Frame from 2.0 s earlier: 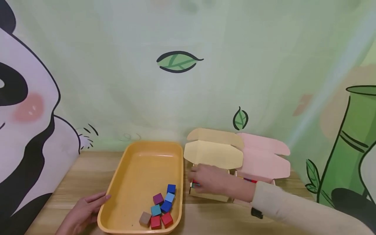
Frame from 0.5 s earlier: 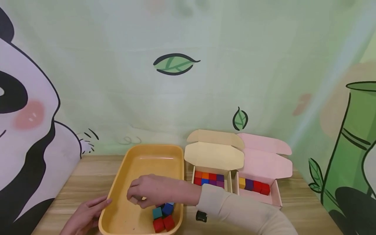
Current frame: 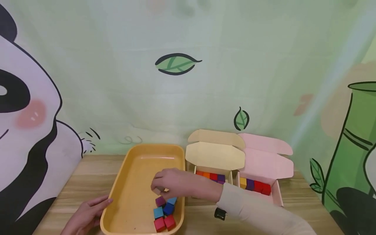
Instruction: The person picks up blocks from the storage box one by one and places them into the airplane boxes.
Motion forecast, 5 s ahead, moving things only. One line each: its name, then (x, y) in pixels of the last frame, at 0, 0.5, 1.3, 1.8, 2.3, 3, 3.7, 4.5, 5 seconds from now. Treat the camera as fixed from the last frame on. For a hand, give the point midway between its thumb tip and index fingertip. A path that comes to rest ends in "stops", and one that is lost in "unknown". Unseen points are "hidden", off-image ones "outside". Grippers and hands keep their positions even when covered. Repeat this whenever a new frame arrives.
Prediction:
light brown wooden cube: (158, 191) (227, 185) (251, 187) (245, 191) stops
purple wooden cube: (160, 202) (160, 202) (160, 202) (160, 202) (160, 202) (158, 199) (156, 196) (175, 173) (228, 177)
right hand: (159, 187) (220, 182) (242, 183) (234, 185) unknown

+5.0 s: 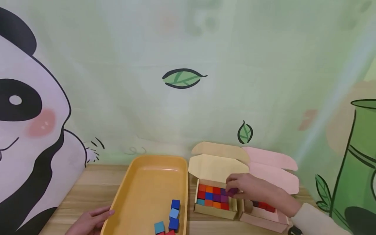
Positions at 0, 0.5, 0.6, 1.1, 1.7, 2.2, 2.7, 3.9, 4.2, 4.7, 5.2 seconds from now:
purple wooden cube: (232, 192) (262, 201) (263, 202) (263, 204) (256, 206) stops
teal wooden cube: (160, 228) (160, 228) (160, 228) (160, 228) (160, 228) (160, 228) (160, 228) (160, 229) (158, 229) (148, 212) (151, 196)
right hand: (224, 190) (252, 199) (254, 200) (254, 202) (247, 201) (237, 188) (162, 204) (161, 223) (160, 222) (151, 207) (154, 192)

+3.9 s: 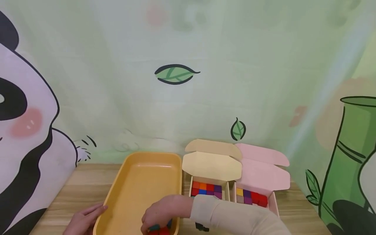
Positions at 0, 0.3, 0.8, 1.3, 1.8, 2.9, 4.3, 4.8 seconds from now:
teal wooden cube: (154, 227) (152, 227) (141, 211) (145, 196) (179, 187) (258, 203) stops
right hand: (155, 221) (153, 220) (144, 205) (147, 191) (178, 185) (248, 198) (163, 220) (152, 232)

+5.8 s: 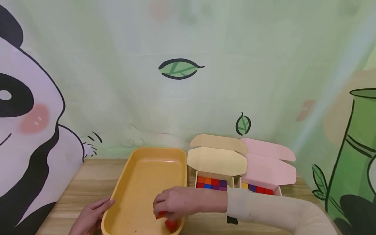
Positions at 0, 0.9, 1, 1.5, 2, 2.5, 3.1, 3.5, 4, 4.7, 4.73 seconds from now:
red wooden cube: (162, 213) (224, 192) (237, 193) (268, 196) (273, 198) (268, 200) stops
red wooden cube: (172, 225) (172, 225) (172, 225) (172, 225) (172, 225) (172, 225) (172, 225) (172, 225) (167, 230) (146, 204) (145, 203)
right hand: (161, 208) (218, 190) (230, 191) (256, 194) (262, 197) (259, 197) (234, 180) (179, 202) (165, 223) (148, 200) (147, 198)

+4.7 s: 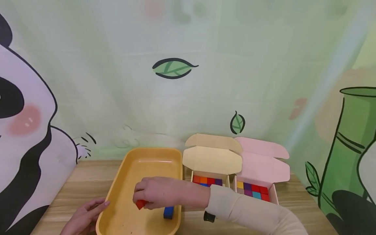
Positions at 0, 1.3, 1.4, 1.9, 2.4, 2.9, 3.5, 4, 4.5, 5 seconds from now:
red wooden cube: (140, 204) (209, 189) (219, 190) (250, 191) (249, 194) (242, 194) (241, 196) (239, 196) (241, 199) (241, 199)
right hand: (143, 199) (204, 188) (212, 188) (241, 189) (236, 186) (234, 191) (235, 189) (234, 190) (222, 184) (163, 188)

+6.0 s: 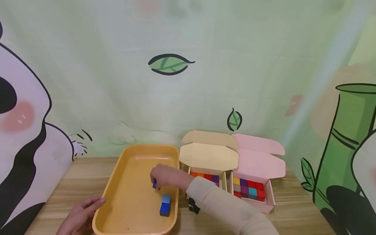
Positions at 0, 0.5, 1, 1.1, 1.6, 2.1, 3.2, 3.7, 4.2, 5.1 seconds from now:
dark blue wooden cube: (155, 184) (145, 167) (172, 173) (182, 174) (231, 179) (249, 188) (245, 193) (244, 195) (246, 197) hidden
right hand: (156, 181) (143, 166) (169, 171) (178, 172) (222, 177) (239, 184) (237, 189) (238, 190) unknown

